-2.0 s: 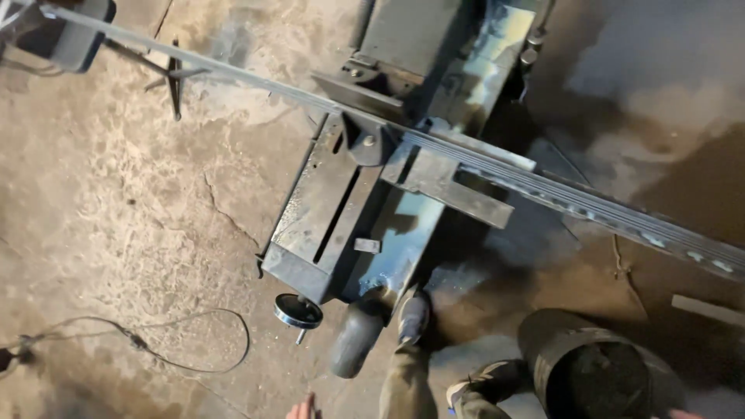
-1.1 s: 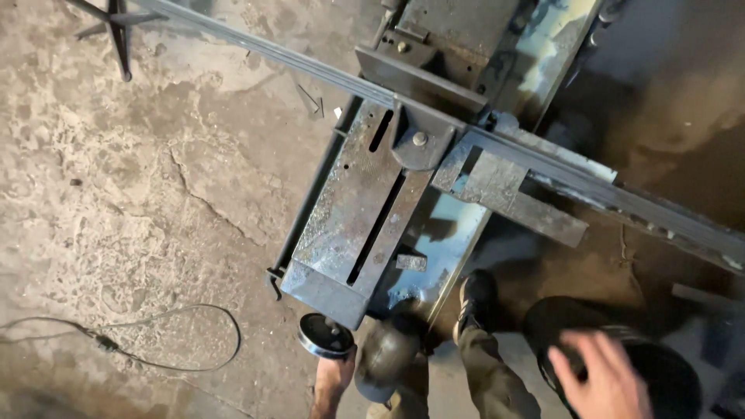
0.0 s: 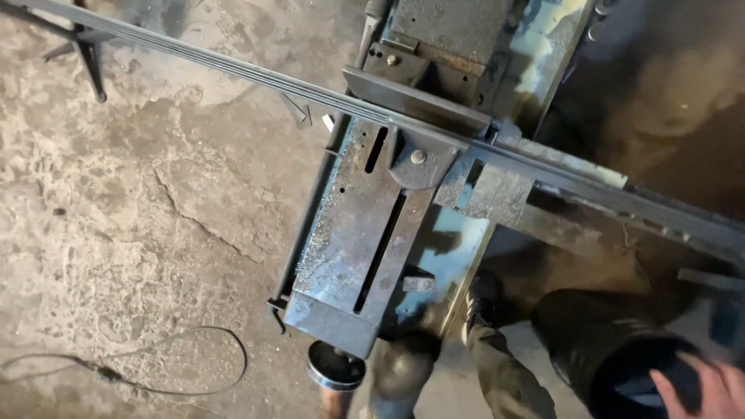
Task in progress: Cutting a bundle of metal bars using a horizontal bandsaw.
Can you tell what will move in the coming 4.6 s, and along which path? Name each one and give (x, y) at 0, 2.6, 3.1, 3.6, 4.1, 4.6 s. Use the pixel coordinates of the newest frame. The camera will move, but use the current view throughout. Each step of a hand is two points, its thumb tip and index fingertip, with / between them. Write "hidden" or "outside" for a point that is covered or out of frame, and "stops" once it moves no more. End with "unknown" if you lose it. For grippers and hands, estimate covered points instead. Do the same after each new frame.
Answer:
bundle of long metal bars: (475, 145) (473, 155) (480, 148) (478, 145) (472, 158) (463, 157)
black vise handwheel with crank: (336, 364) (341, 368) (351, 372) (345, 383) (340, 395) (335, 385)
left hand: (358, 355)/(354, 351) (292, 92)/(285, 94) (291, 102)/(286, 100) (292, 105)/(291, 96) (293, 102)/(288, 101) (279, 103)/(275, 101)

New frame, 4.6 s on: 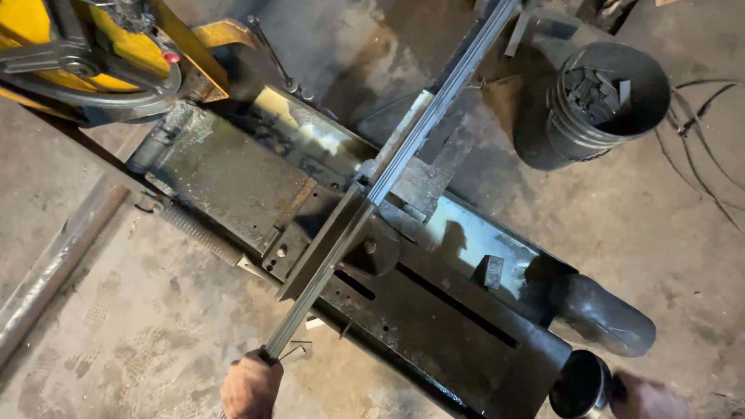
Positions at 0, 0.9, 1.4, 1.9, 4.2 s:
bundle of long metal bars: (372, 198) (382, 212) (389, 213) (389, 212) (350, 118)
black vise handwheel with crank: (580, 385) (595, 406) hidden hidden hidden
left hand: (267, 354)/(263, 360) (271, 361)/(268, 375) (277, 363)/(275, 376) (281, 366)/(277, 378) (504, 48)/(487, 33)
right hand: (613, 383)/(614, 372) (688, 408)/(677, 380) unknown

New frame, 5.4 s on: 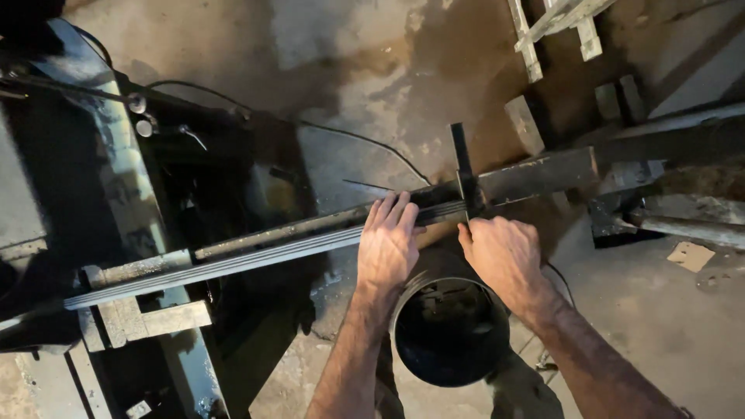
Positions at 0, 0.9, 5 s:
short dark flat metal bar: (473, 207) (481, 316) hidden
right hand: (461, 230)/(479, 243) (482, 339)/(505, 347) unknown

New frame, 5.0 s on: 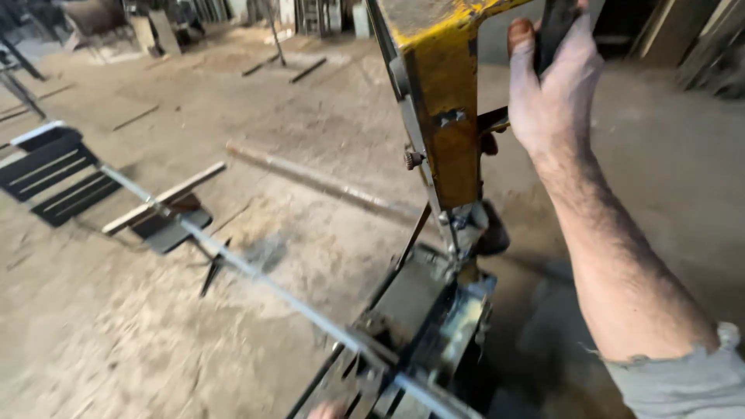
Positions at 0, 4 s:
yellow and gray bandsaw head: (448, 99) outside
right hand: (516, 38)/(544, 28) (463, 298)/(469, 287)

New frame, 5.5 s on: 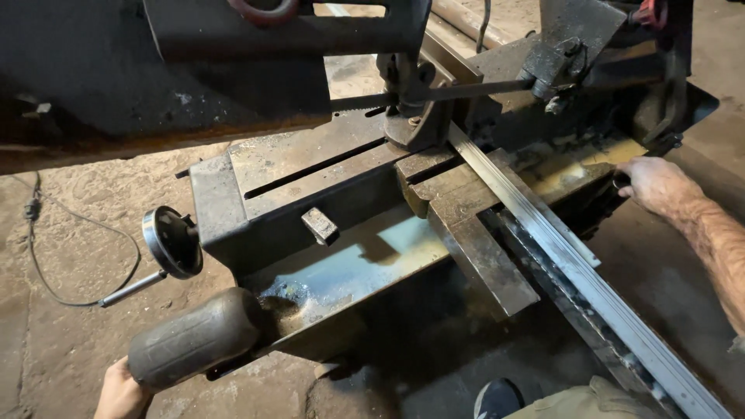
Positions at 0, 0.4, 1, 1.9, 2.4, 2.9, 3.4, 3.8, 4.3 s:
yellow and gray bandsaw head: (209, 76) (209, 76) (209, 76) (209, 76) (209, 76) (209, 76) (212, 101) (214, 108) (216, 109)
left hand: (159, 363)/(163, 347) (155, 382)/(163, 373) unknown

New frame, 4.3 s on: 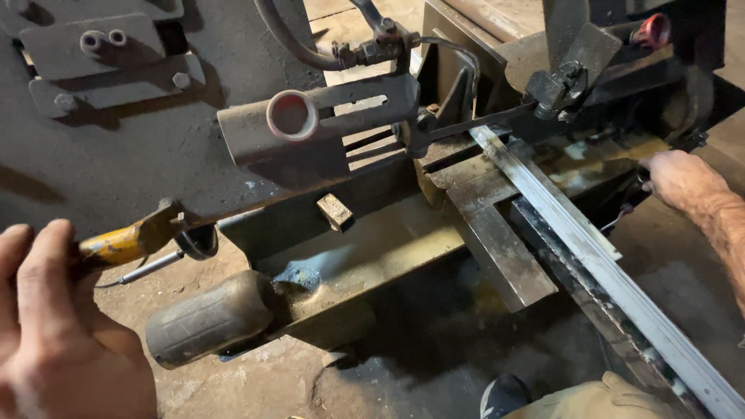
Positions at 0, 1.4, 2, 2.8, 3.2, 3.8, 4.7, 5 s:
yellow and gray bandsaw head: (223, 126) (227, 140) (226, 146) (225, 153) (226, 156) (227, 156) (228, 152) (217, 153)
left hand: (78, 304)/(66, 264) (132, 293)/(114, 265) (127, 304)/(121, 270) (131, 319)/(131, 277) (135, 314)/(136, 272) (140, 310)/(136, 268) (136, 300)/(139, 251) (127, 316)/(139, 253)
right hand: (645, 186)/(644, 173) (645, 189)/(649, 173) (643, 188)/(650, 174) (635, 188)/(647, 178) (632, 188)/(651, 180) (633, 186)/(653, 179) (633, 186)/(653, 179) (623, 176)/(652, 169)

